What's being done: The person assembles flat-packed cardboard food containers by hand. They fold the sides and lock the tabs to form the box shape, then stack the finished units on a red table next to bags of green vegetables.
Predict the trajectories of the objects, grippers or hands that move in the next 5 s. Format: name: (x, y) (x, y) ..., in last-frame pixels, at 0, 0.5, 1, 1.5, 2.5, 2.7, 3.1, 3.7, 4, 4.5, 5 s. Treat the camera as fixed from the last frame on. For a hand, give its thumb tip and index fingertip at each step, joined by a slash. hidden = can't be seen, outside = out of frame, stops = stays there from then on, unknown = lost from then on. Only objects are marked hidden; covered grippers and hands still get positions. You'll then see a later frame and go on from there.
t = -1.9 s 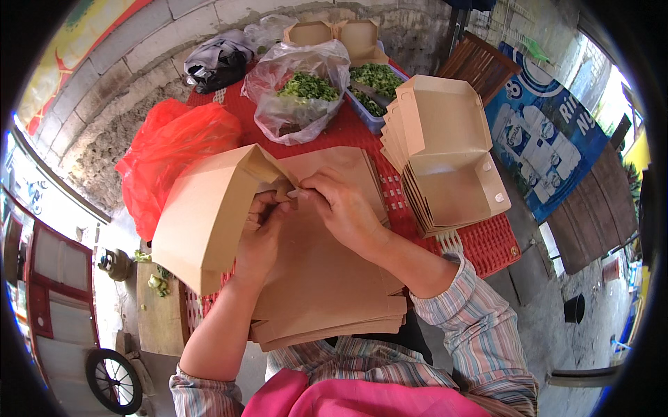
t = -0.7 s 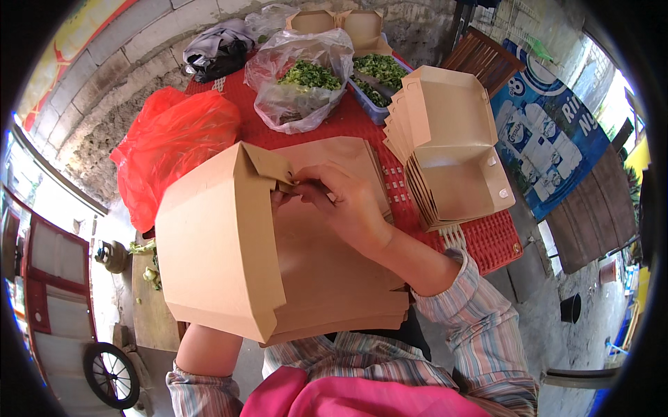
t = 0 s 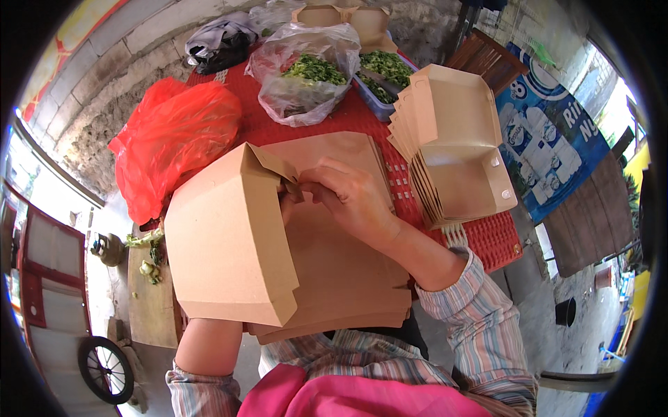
brown cardboard food box: (232, 229) (235, 241) (235, 240) (205, 215) (231, 219) (226, 215) (228, 217) (218, 230) (223, 239) (220, 233) (245, 259)
left hand: (284, 201)/(279, 186) (260, 216)/(245, 195) (277, 212)/(251, 183) (245, 195)/(229, 176) (277, 204)/(272, 186) (279, 195)/(273, 178) (285, 190)/(279, 173) (281, 205)/(273, 185) (289, 211)/(280, 190) (295, 215)/(285, 193) (300, 216)/(288, 192)
right hand: (309, 189)/(304, 182) (306, 196)/(307, 185) (315, 195)/(294, 165) (315, 197)/(269, 180) (309, 173)/(308, 161) (302, 178)/(302, 167) (304, 180)/(304, 171) (301, 191)/(301, 181) (309, 185)/(307, 176) (305, 196)/(299, 181) (306, 195)/(308, 176)

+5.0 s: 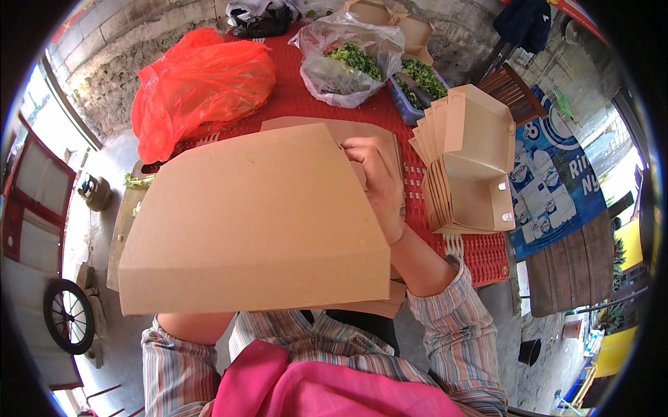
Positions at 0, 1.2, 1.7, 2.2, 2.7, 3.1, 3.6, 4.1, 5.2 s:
brown cardboard food box: (256, 219) (331, 129) (218, 63) (299, 54) (300, 102) (312, 115) (326, 109) (334, 104) (316, 187)
left hand: (321, 189)/(314, 164) (304, 185)/(315, 173) (252, 126)/(251, 110) (302, 43)/(306, 25) (278, 8)/(295, 16) (280, 20)/(299, 30) (340, 49)/(336, 55) (341, 46)/(338, 42) (362, 229)/(347, 219)
right hand: (335, 169)/(344, 151) (384, 130)/(388, 129) (331, 163)/(347, 112) (296, 100)/(337, 25) (332, 74)/(338, 37) (365, 66)/(356, 37) (365, 52)/(375, 44) (364, 45)/(369, 47) (376, 234)/(396, 218)

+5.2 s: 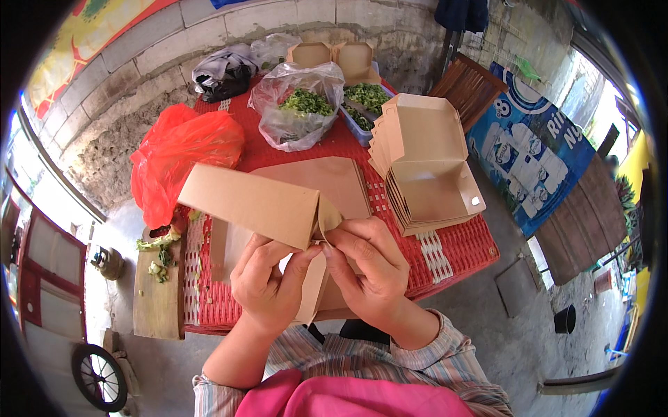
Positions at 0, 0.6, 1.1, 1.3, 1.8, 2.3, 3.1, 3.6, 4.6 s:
brown cardboard food box: (266, 224) (264, 243) (260, 250) (260, 252) (279, 238) (269, 247) (288, 250) (286, 250) (266, 244)
left hand: (313, 247)/(295, 241) (303, 261)/(293, 251) (295, 266)/(287, 258) (293, 269)/(292, 256) (304, 255)/(303, 248) (312, 249)/(324, 243) (340, 268)/(339, 231) (339, 267)/(336, 256) (316, 241)/(309, 236)
right hand: (324, 248)/(328, 231) (325, 259)/(330, 246) (320, 266)/(322, 253) (321, 267)/(323, 254) (317, 266)/(326, 250) (336, 243)/(345, 233) (357, 203)/(376, 184) (349, 216)/(353, 208) (329, 234)/(332, 224)

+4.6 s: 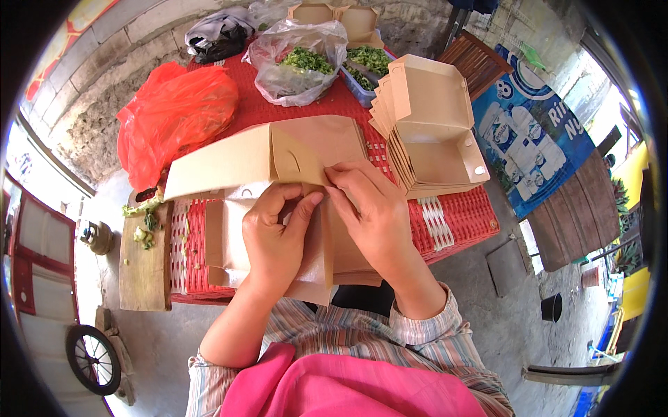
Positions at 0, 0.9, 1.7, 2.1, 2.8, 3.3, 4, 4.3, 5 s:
brown cardboard food box: (261, 198) (260, 193) (254, 198) (246, 197) (246, 206) (243, 208) (315, 165) (310, 168) (255, 218)
left hand: (316, 196)/(308, 191) (317, 199)/(307, 192) (305, 203)/(306, 189) (300, 201)/(297, 188) (300, 212)/(294, 198) (285, 205)/(284, 191) (353, 292)/(350, 249) (338, 265)/(347, 251) (331, 246)/(332, 233)
right hand: (331, 189)/(335, 177) (332, 197)/(337, 185) (340, 203)/(336, 188) (331, 204)/(327, 189) (326, 208)/(325, 195) (330, 217)/(322, 191) (389, 156)/(406, 114) (385, 176)/(404, 121) (343, 217)/(336, 192)

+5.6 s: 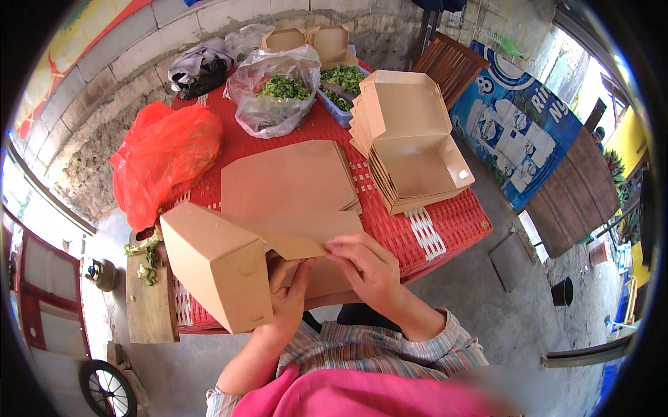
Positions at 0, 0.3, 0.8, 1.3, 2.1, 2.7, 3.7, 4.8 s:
brown cardboard food box: (235, 261) (240, 266) (237, 246) (235, 248) (244, 301) (233, 297) (234, 299) (295, 239)
left hand: (307, 261)/(305, 256) (309, 267)/(303, 260) (304, 260)/(296, 257) (309, 265)/(302, 257) (307, 274)/(304, 260) (299, 269)/(294, 253) (292, 279)/(298, 263) (289, 298)/(290, 275)
right hand: (333, 255)/(332, 246) (338, 259)/(338, 251) (329, 254)/(332, 247) (327, 260)/(329, 253) (327, 265)/(326, 256) (328, 274)/(327, 265) (323, 283)/(323, 271) (368, 218)/(381, 201)

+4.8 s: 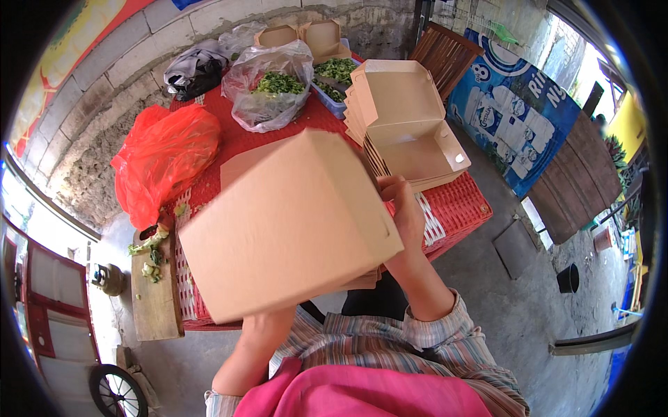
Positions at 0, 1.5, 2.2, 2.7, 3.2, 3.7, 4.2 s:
brown cardboard food box: (292, 229) (260, 237) (263, 245) (263, 245) (263, 242) (258, 249) (254, 255)
left hand: (290, 289)/(289, 265) (297, 261)/(285, 256) (308, 263)/(296, 260) (309, 263)/(297, 258) (315, 267)/(299, 265) (311, 269)/(296, 258) (304, 269)/(296, 264)
right hand: (363, 205)/(374, 187) (322, 263)/(326, 249) (322, 263)/(330, 253) stops

